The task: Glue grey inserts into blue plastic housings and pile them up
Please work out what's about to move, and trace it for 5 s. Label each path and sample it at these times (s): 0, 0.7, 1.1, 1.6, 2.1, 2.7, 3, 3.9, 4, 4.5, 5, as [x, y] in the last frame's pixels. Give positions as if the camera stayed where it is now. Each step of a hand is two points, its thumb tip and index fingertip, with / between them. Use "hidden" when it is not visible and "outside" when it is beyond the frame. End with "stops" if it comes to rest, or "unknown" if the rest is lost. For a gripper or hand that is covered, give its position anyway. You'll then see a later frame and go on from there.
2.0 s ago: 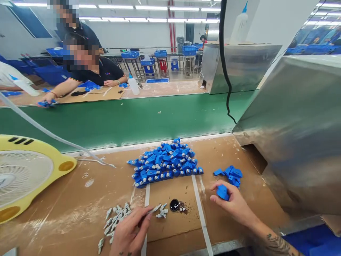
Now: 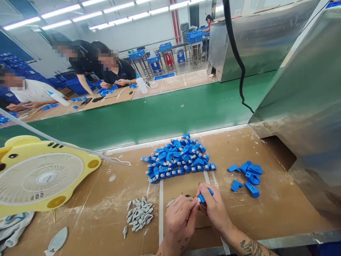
blue plastic housing: [205, 195] [138, 181] [147, 169] hidden hidden hidden hidden hidden hidden hidden hidden
small grey insert: [198, 200] [131, 185] hidden hidden hidden hidden hidden hidden hidden hidden hidden
blue plastic housing: hidden hidden [237, 190] [225, 194] [227, 195] [223, 197] [223, 196] [209, 199] [208, 199] [167, 185] [147, 176]
small grey insert: hidden hidden hidden hidden [147, 208] [177, 203] [186, 205] [201, 203] [201, 203] [159, 190] hidden
left hand: [195, 204]/[201, 205] [132, 184]/[137, 186] [142, 168]/[145, 169] [131, 208]/[131, 209] [144, 207]/[146, 208] [176, 210]/[179, 210] [183, 203]/[190, 208] [200, 202]/[206, 206] [199, 203]/[205, 206] [157, 191]/[161, 192] [139, 176]/[142, 174]
right hand: [198, 182]/[200, 198] [233, 189]/[222, 187] [232, 192]/[225, 188] [219, 199]/[213, 187] [221, 195]/[215, 190] [216, 194]/[213, 198] [216, 193]/[213, 198] [204, 188]/[204, 202] [203, 188]/[204, 203] [212, 186]/[211, 180] [235, 173]/[230, 169]

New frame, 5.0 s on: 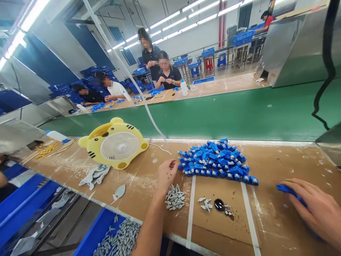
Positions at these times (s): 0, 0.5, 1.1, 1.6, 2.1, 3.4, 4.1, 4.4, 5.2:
blue plastic housing: [288, 191] [263, 210] [255, 209] [254, 210] [254, 200] [199, 182] [180, 173] stops
small grey insert: hidden hidden [204, 197] [217, 203] [227, 204] [193, 182] hidden hidden hidden
left hand: [175, 164]/[178, 163] [169, 187]/[173, 188] [204, 197]/[203, 201] [214, 200]/[219, 208] [225, 201]/[227, 206] [192, 182]/[193, 186] [176, 169]/[177, 169] [171, 185]/[173, 186] [191, 196]/[191, 195]
right hand: [285, 195]/[276, 189] [259, 209]/[250, 205] [248, 197]/[246, 212] [246, 199]/[245, 211] [252, 201]/[239, 192] [271, 201]/[264, 192] unknown

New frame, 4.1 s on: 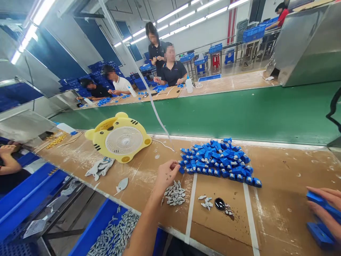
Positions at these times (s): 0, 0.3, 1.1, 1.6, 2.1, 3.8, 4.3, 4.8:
blue plastic housing: hidden hidden [262, 212] [264, 219] [261, 219] [181, 168] hidden hidden
small grey insert: hidden hidden [191, 193] [211, 197] [220, 203] hidden hidden hidden
blue plastic housing: hidden hidden hidden hidden hidden [302, 208] [280, 212] [257, 217]
left hand: [178, 165]/[179, 165] [173, 181]/[174, 181] [192, 192]/[192, 192] [212, 200]/[210, 203] [219, 199]/[219, 207] [175, 156]/[176, 159] [162, 202]/[161, 206] [212, 201]/[215, 208]

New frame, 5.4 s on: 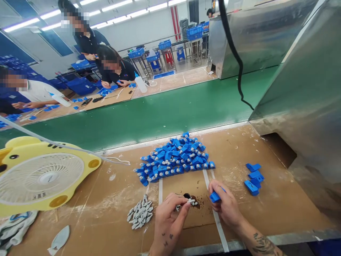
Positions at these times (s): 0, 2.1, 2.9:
small grey insert: hidden [139, 211] [185, 202]
left hand: [188, 200]/[190, 204] [138, 209]/[139, 214] [183, 200]/[187, 207]
right hand: [212, 182]/[213, 194] [219, 189]/[214, 191] [215, 188]/[214, 194]

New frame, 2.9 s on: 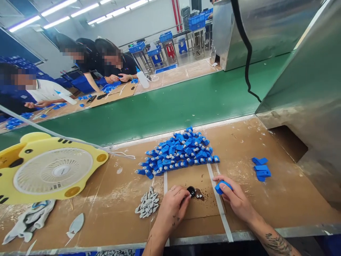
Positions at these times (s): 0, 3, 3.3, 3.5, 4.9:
blue plastic housing: hidden [247, 185] [214, 199] [223, 197] [208, 208]
small grey insert: hidden hidden [173, 195] [190, 193] hidden
left hand: [188, 193]/[191, 199] [143, 197]/[145, 200] [169, 198]/[175, 198] [185, 195]/[193, 197] [204, 204]/[207, 218]
right hand: [219, 182]/[218, 187] [229, 187]/[233, 189] [208, 200]/[208, 199] [210, 197]/[214, 204] [205, 221]/[209, 218]

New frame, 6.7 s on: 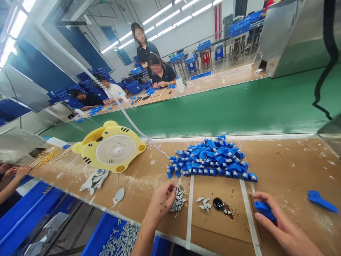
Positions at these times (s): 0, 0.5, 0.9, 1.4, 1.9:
blue plastic housing: [281, 214] [259, 222] [257, 222] stops
small grey insert: [175, 189] [214, 203] [213, 203] [215, 204] [208, 202]
left hand: [174, 190]/[176, 194] [211, 202]/[216, 209] [209, 202]/[214, 205] [209, 205]/[216, 205] [205, 200]/[210, 202]

